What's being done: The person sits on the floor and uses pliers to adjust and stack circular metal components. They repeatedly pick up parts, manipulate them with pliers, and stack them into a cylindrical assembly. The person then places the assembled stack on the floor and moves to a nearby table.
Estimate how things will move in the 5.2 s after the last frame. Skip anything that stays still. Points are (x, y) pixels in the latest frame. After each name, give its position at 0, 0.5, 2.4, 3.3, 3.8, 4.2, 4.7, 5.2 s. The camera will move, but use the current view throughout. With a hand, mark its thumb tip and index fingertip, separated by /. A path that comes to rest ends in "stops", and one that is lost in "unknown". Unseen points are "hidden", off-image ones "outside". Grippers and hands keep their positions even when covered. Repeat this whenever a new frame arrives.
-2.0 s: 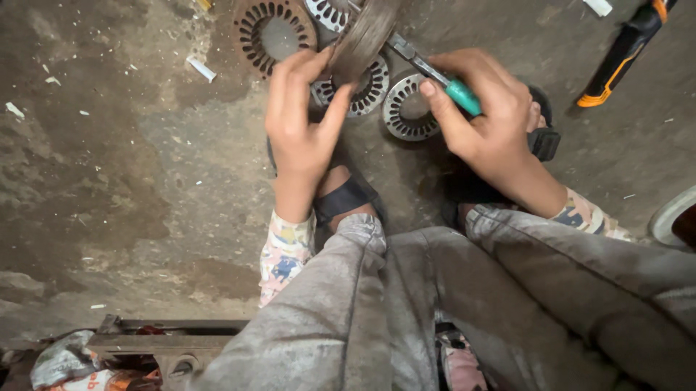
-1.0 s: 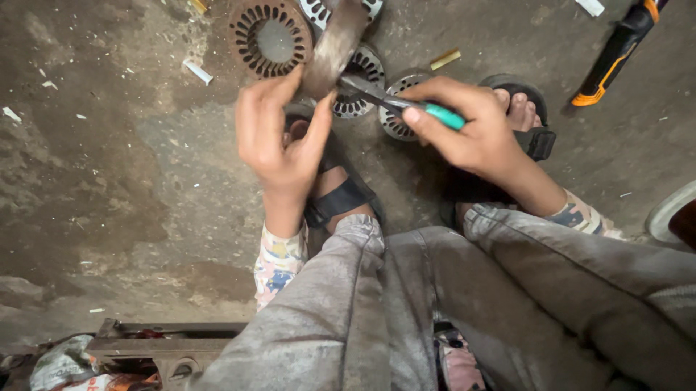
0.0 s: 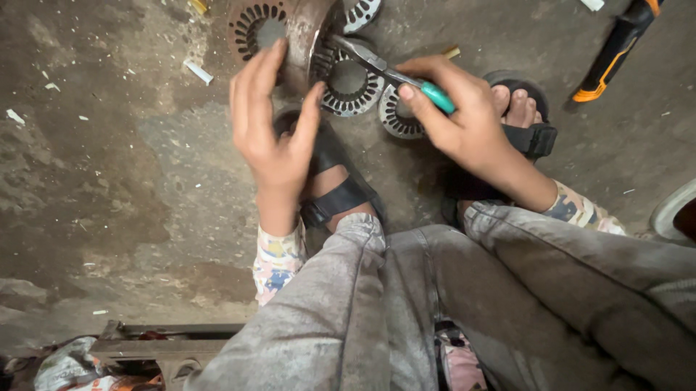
green-handled pliers: (394, 76) (396, 99) (471, 100) (542, 108) (486, 89) (464, 99) (475, 92) (483, 78)
olive-sided stator core: (403, 110) (403, 110) (403, 110) (431, 103) (425, 24) (433, 40) (438, 30) (429, 24)
left hand: (316, 86)/(278, 51) (309, 95)/(276, 69) outside (416, 88)/(421, 71) (410, 49)/(403, 12) (413, 83)/(406, 32) (429, 62)/(421, 19) (422, 57)/(409, 10)
right hand: (407, 94)/(405, 75) (416, 104)/(399, 93) (492, 110)/(489, 104) (540, 117)/(562, 109) (492, 107)/(505, 99) (470, 114)/(481, 110) (474, 105)/(483, 99) (477, 96)/(486, 90)

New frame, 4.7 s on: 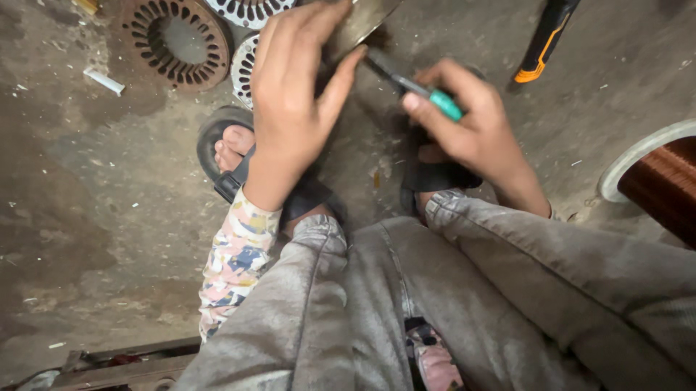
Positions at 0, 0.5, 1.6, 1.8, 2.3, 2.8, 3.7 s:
green-handled pliers: (411, 87) (416, 74) (410, 71) (409, 76) (414, 77) (438, 112) (365, 116)
shiny silver stator core: (248, 70) (248, 70) (248, 70) (248, 70) (248, 70) (270, 82) (286, 97)
olive-sided stator core: (359, 24) (351, 18) (379, 22) (369, 33) (366, 27) (378, 22) (378, 22)
left hand: (355, 60)/(334, 14) (349, 53)/(323, 3) (352, 53)/(338, 10) (360, 55)/(342, 30) (273, 69)/(260, 57) (306, 119)/(288, 93) (279, 124)/(270, 85)
right hand: (410, 101)/(421, 93) (412, 92)/(422, 83) (406, 85)/(409, 80) (401, 84)/(407, 80) (412, 88)/(417, 88) (442, 123)/(456, 105) (372, 133)/(381, 121)

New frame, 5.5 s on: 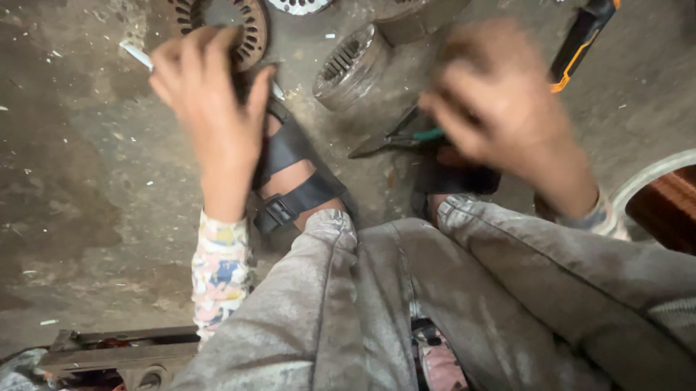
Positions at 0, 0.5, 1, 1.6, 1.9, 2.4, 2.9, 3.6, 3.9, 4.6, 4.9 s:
rusty stator core: (221, 24) (235, 53) (331, 95) (319, 97) (322, 87) (320, 87) (319, 86) (315, 82) (319, 80) stops
shiny silver stator core: (351, 68) (351, 68) (363, 83) (353, 88) (355, 75) (351, 83) (353, 80) stops
olive-sided stator core: (419, 17) (454, 16) (389, 93) (383, 82) (385, 73) (380, 79) (384, 78) (378, 70) (380, 66) stops
white-faced grey stator core: (300, 4) (300, 4) (300, 4) (300, 4) (300, 4) (300, 4) (300, 4) (300, 4) (300, 4) (241, 42) (294, 76)
left hand: (268, 73)/(231, 40) (250, 92)/(242, 81) (339, 106)/(323, 86) (352, 122)/(333, 89) (352, 121)/(334, 91) (352, 127)/(335, 93) (351, 128)/(336, 98) (350, 127)/(327, 97) (274, 57)/(263, 34) (237, 80)/(234, 63) (291, 118)/(282, 93)
right hand: (431, 113)/(443, 85) (429, 39)/(456, 29) (374, 131)/(367, 109) (376, 117)/(370, 69) (371, 117)/(360, 84) (367, 125)/(356, 90) (372, 125)/(361, 82) (362, 115)/(347, 81) (357, 108)/(343, 86) stops

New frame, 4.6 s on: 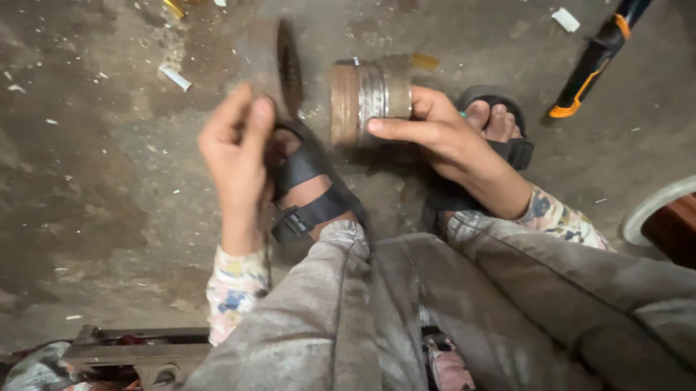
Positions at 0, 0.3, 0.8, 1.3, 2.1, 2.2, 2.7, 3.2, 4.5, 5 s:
rusty stator core: (344, 104) (347, 103) (345, 103) (340, 102) (342, 71) stops
shiny silver stator core: (372, 100) (372, 99) (372, 101) (367, 96) (371, 70) (371, 72) (368, 71) (374, 71) (370, 60) (371, 62)
olive-sided stator core: (398, 89) (399, 86) (398, 89) (395, 79) (400, 56) (400, 57) (396, 70) (404, 70) (400, 54) (403, 58)
white-faced grey stator core: (273, 70) (319, 99) (317, 96) (313, 102) (313, 72) (310, 75) (305, 64) (313, 57) (310, 49) (309, 58)
left hand: (266, 100)/(264, 84) (313, 134)/(305, 111) (338, 141)/(322, 106) (343, 149)/(323, 112) (349, 119)/(332, 89) (350, 122)/(334, 88) (400, 118)/(304, 61) (413, 99)/(339, 50) (406, 109)/(328, 49) unknown
right hand: (374, 126)/(360, 106) (377, 126)/(363, 104) (377, 125)/(363, 106) (374, 122)/(361, 100) (385, 97)/(369, 74) (384, 92)/(371, 79) (398, 36)/(379, 51) outside/(467, 8) (436, 59)/(445, 30) (439, 59)/(447, 31)

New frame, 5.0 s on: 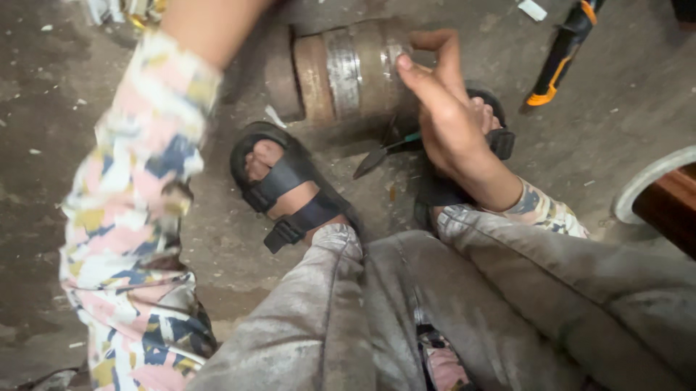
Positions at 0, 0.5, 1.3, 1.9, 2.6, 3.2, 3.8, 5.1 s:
green-handled pliers: (391, 148) (391, 148) (391, 148) (391, 148) (391, 148) (391, 148) (391, 148) (655, 105)
glossy brown stator core: (398, 63) (388, 65) (403, 61) (403, 61) (404, 58) (425, 17) (424, 25) (412, 29)
rusty stator core: (313, 80) (313, 80) (317, 79) (315, 86) (316, 84) (333, 41) (334, 48) (330, 49)
shiny silver stator core: (343, 73) (343, 73) (345, 72) (343, 75) (345, 76) (364, 34) (365, 38) (358, 42)
olive-sided stator core: (373, 67) (364, 69) (378, 62) (375, 62) (377, 58) (396, 26) (395, 30) (385, 34)
white-faced grey stator core: (282, 76) (282, 76) (284, 64) (287, 90) (287, 84) (302, 42) (302, 49) (300, 51)
dark-sided stator core: hidden hidden (256, 72) (260, 93) (262, 87) (270, 47) (268, 45) (269, 53)
right hand: (407, 66)/(414, 38) (413, 65)/(413, 42) (383, 91)/(411, 35) (379, 84)/(390, 48) (370, 103)/(353, 79) (437, 64)/(411, 36) (452, 26)/(439, 22) (613, 140)/(614, 111)

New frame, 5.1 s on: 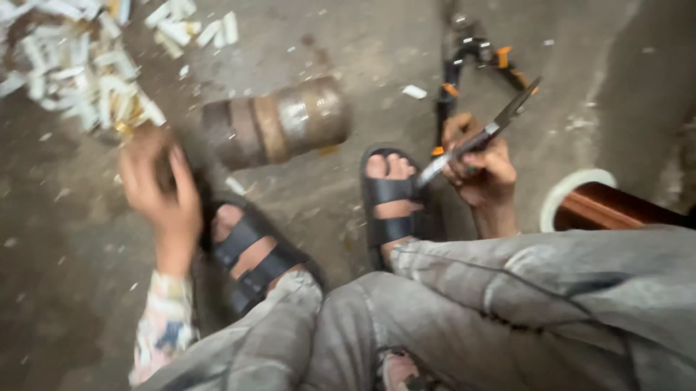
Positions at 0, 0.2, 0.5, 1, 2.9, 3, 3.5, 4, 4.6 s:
green-handled pliers: (484, 135) (529, 91) (512, 96) (503, 57) hidden hidden hidden hidden hidden
left hand: (173, 152)/(164, 140) (220, 188)/(216, 180) (213, 190)/(208, 184) (270, 222)/(265, 213) unknown
right hand: (471, 161)/(464, 143) (511, 135)/(525, 74) (512, 100)/(506, 62) (476, 66)/(520, 38) unknown

